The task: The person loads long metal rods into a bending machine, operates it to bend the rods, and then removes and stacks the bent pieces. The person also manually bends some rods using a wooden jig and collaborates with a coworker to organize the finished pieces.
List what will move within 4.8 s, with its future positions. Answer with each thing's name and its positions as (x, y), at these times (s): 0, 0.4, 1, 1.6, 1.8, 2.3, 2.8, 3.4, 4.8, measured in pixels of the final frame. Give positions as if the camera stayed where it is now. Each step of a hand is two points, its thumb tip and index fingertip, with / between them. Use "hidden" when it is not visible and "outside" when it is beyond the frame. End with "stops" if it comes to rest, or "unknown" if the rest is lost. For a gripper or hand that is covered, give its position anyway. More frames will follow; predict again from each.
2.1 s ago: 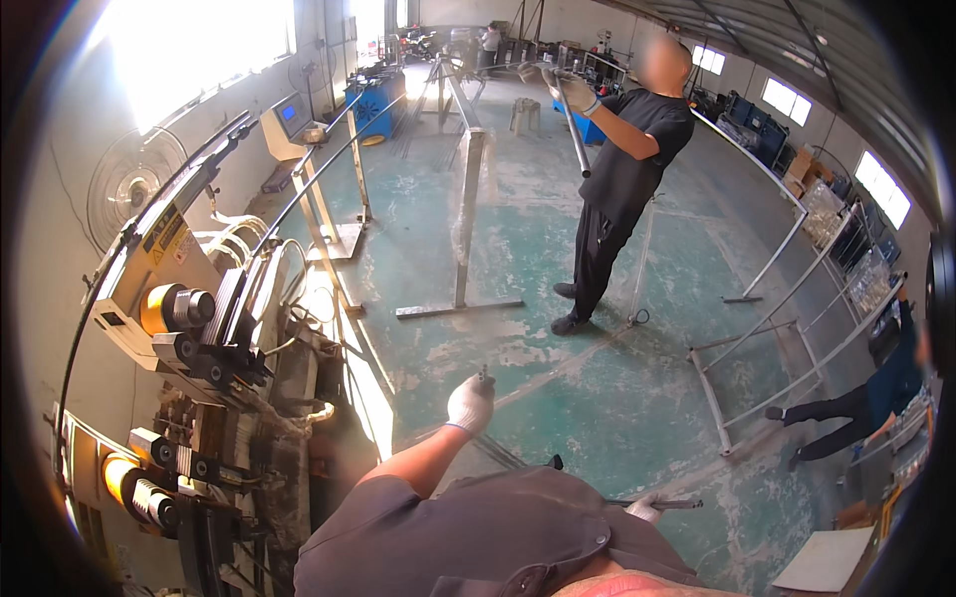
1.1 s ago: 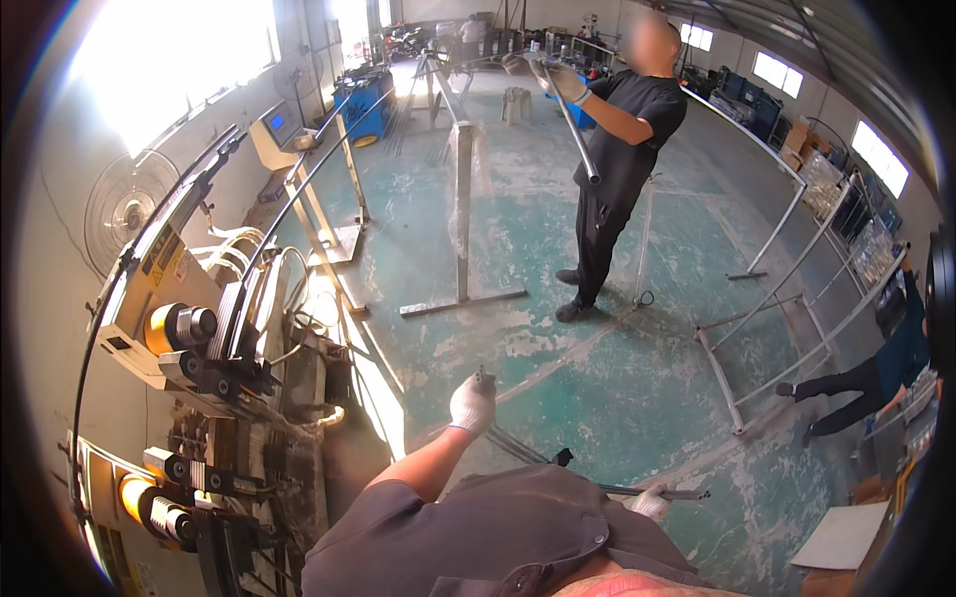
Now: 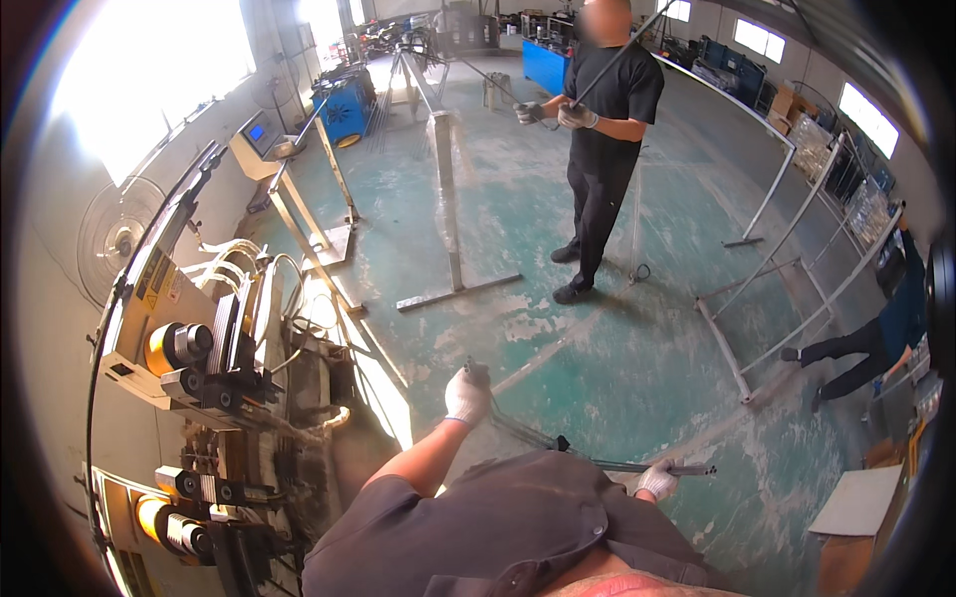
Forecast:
bundle of U-shaped black metal rods: (545, 443) (546, 436) (561, 422) (628, 468) (648, 489) (700, 482) (750, 482) (805, 517) (831, 576)
left hand: (483, 374)/(486, 374) (480, 368)/(481, 369) (528, 328)/(530, 329) (620, 364)/(624, 361) (650, 376)/(656, 372) (720, 383)/(724, 381) (768, 377)/(771, 376) (830, 407)/(830, 406) (867, 510)/(867, 510)
right hand: (671, 460)/(677, 460) (662, 462)/(665, 462) (652, 494)/(652, 501) (657, 568)/(654, 567) (665, 582)/(661, 582) (698, 581)/(692, 583) (759, 561)/(754, 564) (820, 560)/(813, 565) unknown

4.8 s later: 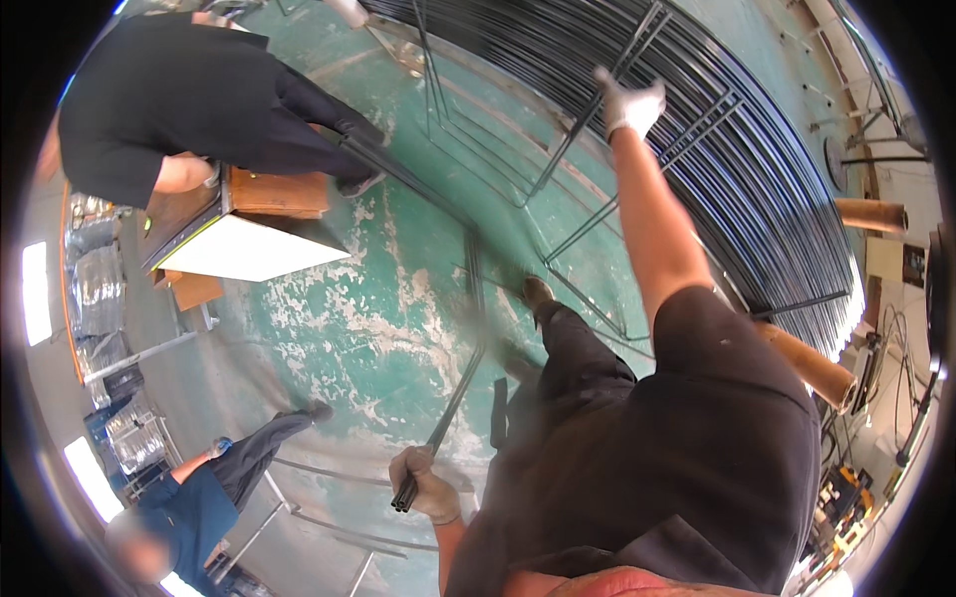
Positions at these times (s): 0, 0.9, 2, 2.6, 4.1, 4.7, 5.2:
bundle of U-shaped black metal rods: (475, 284) (499, 351) (572, 342) (571, 334) (655, 293) (683, 300) (686, 315)
bundle of U-shaped black metal rods: (538, 239) (597, 359) (638, 360) (623, 356) (710, 462) (684, 501) (680, 502)
left hand: (417, 456)/(416, 454) (387, 445)/(390, 444) (404, 401)/(414, 413) (389, 378)/(390, 381) (751, 137)/(744, 126) (794, 204)/(788, 200) (796, 217)/(781, 186)
right hand: (587, 73)/(649, 82) (705, 204)/(685, 213) (791, 269)/(779, 268) (786, 274)/(790, 292) (770, 565)/(756, 572) (726, 595)/outside outside

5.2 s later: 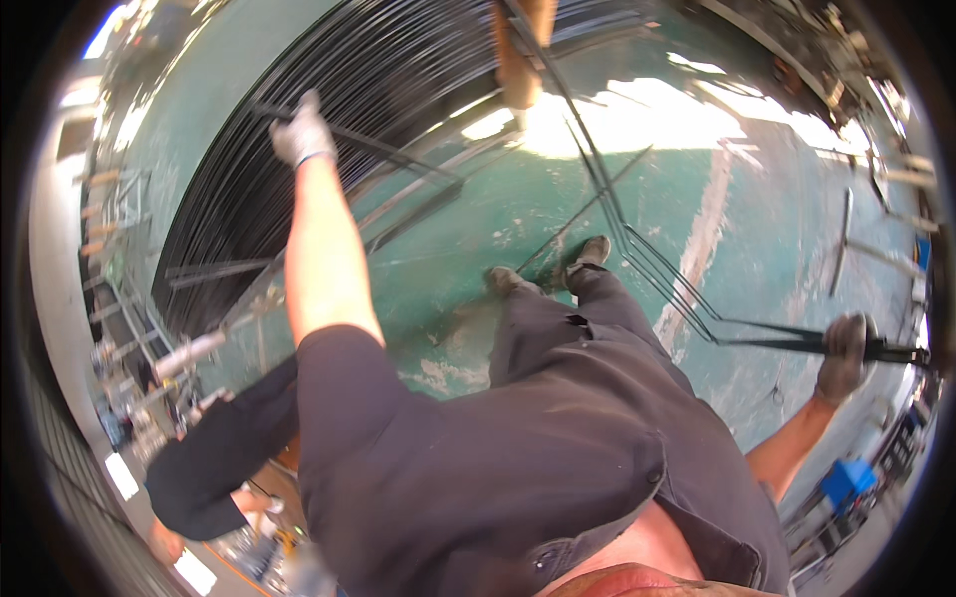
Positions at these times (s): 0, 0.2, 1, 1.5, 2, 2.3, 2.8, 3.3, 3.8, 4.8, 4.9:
bundle of U-shaped black metal rods: (668, 284) (706, 283) (895, 319) (902, 364) (911, 367) (922, 370) hidden (926, 361) hidden hidden hidden
left hand: (310, 93)/(290, 110) (319, 110)/(302, 135) (858, 297)/(859, 288) (893, 317)/(891, 313) unknown

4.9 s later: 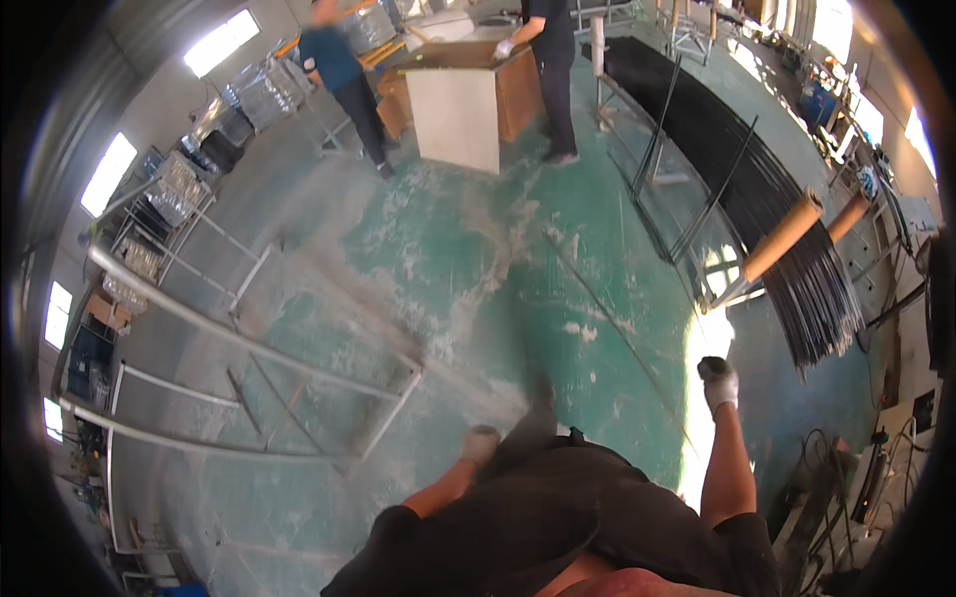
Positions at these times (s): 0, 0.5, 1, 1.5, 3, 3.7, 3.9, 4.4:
single U-shaped black metal rod: hidden hidden hidden (474, 8) (441, 73) (474, 104) (518, 137) (511, 110)
left hand: (500, 427)/(499, 427) (485, 270)/(486, 271) (487, 250)/(486, 251) (466, 192)/(466, 195) (419, 51)/(421, 54) (458, 80)/(455, 86) (449, 87)/(451, 94) (461, 62)/(460, 69)
right hand: (710, 373)/(713, 367) (689, 235)/(705, 220) (664, 116)/(676, 105) (634, 123)/(642, 125) (480, 48)/(482, 46) (516, 86)/(516, 73) (618, 127)/(629, 124) (718, 167)/(732, 184)

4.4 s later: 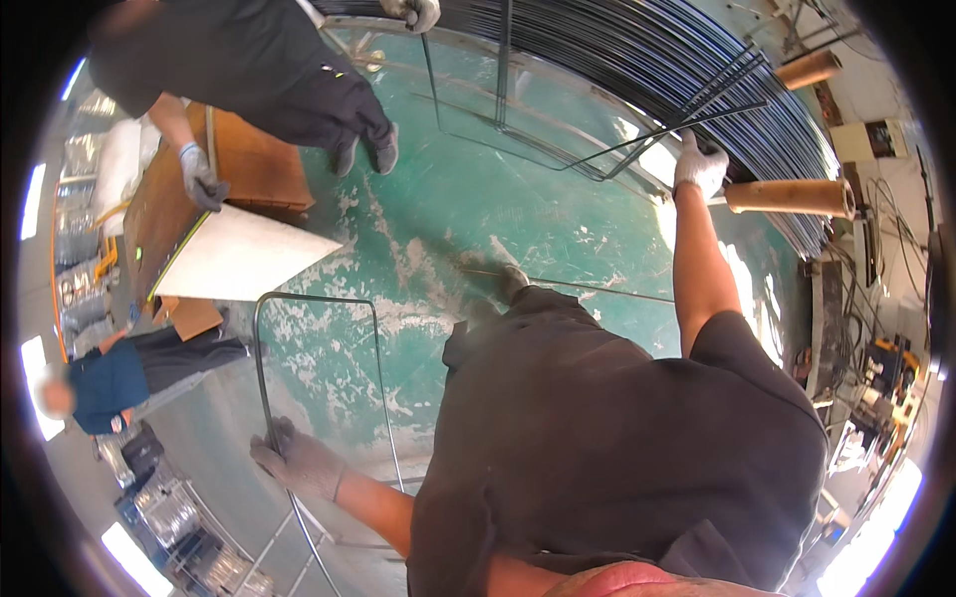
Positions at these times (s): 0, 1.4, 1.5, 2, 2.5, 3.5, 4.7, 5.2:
single U-shaped black metal rod: (317, 298) (339, 343) (346, 346) (336, 359) (327, 358) (297, 361) (286, 342) (288, 339)
left hand: (255, 451)/(256, 436) (288, 443)/(287, 436) (287, 442)/(286, 434) (286, 434)/(288, 427) (295, 432)/(296, 429) (305, 401)/(300, 404) (295, 374)/(290, 378) (296, 374)/(292, 377)
right hand: (679, 131)/(705, 147) (388, 267)/(395, 254) (389, 270)/(398, 258) (387, 251)/(396, 241) (369, 180)/(378, 174) (317, 187)/(327, 179) (309, 180)/(317, 175) (312, 183)/(320, 177)

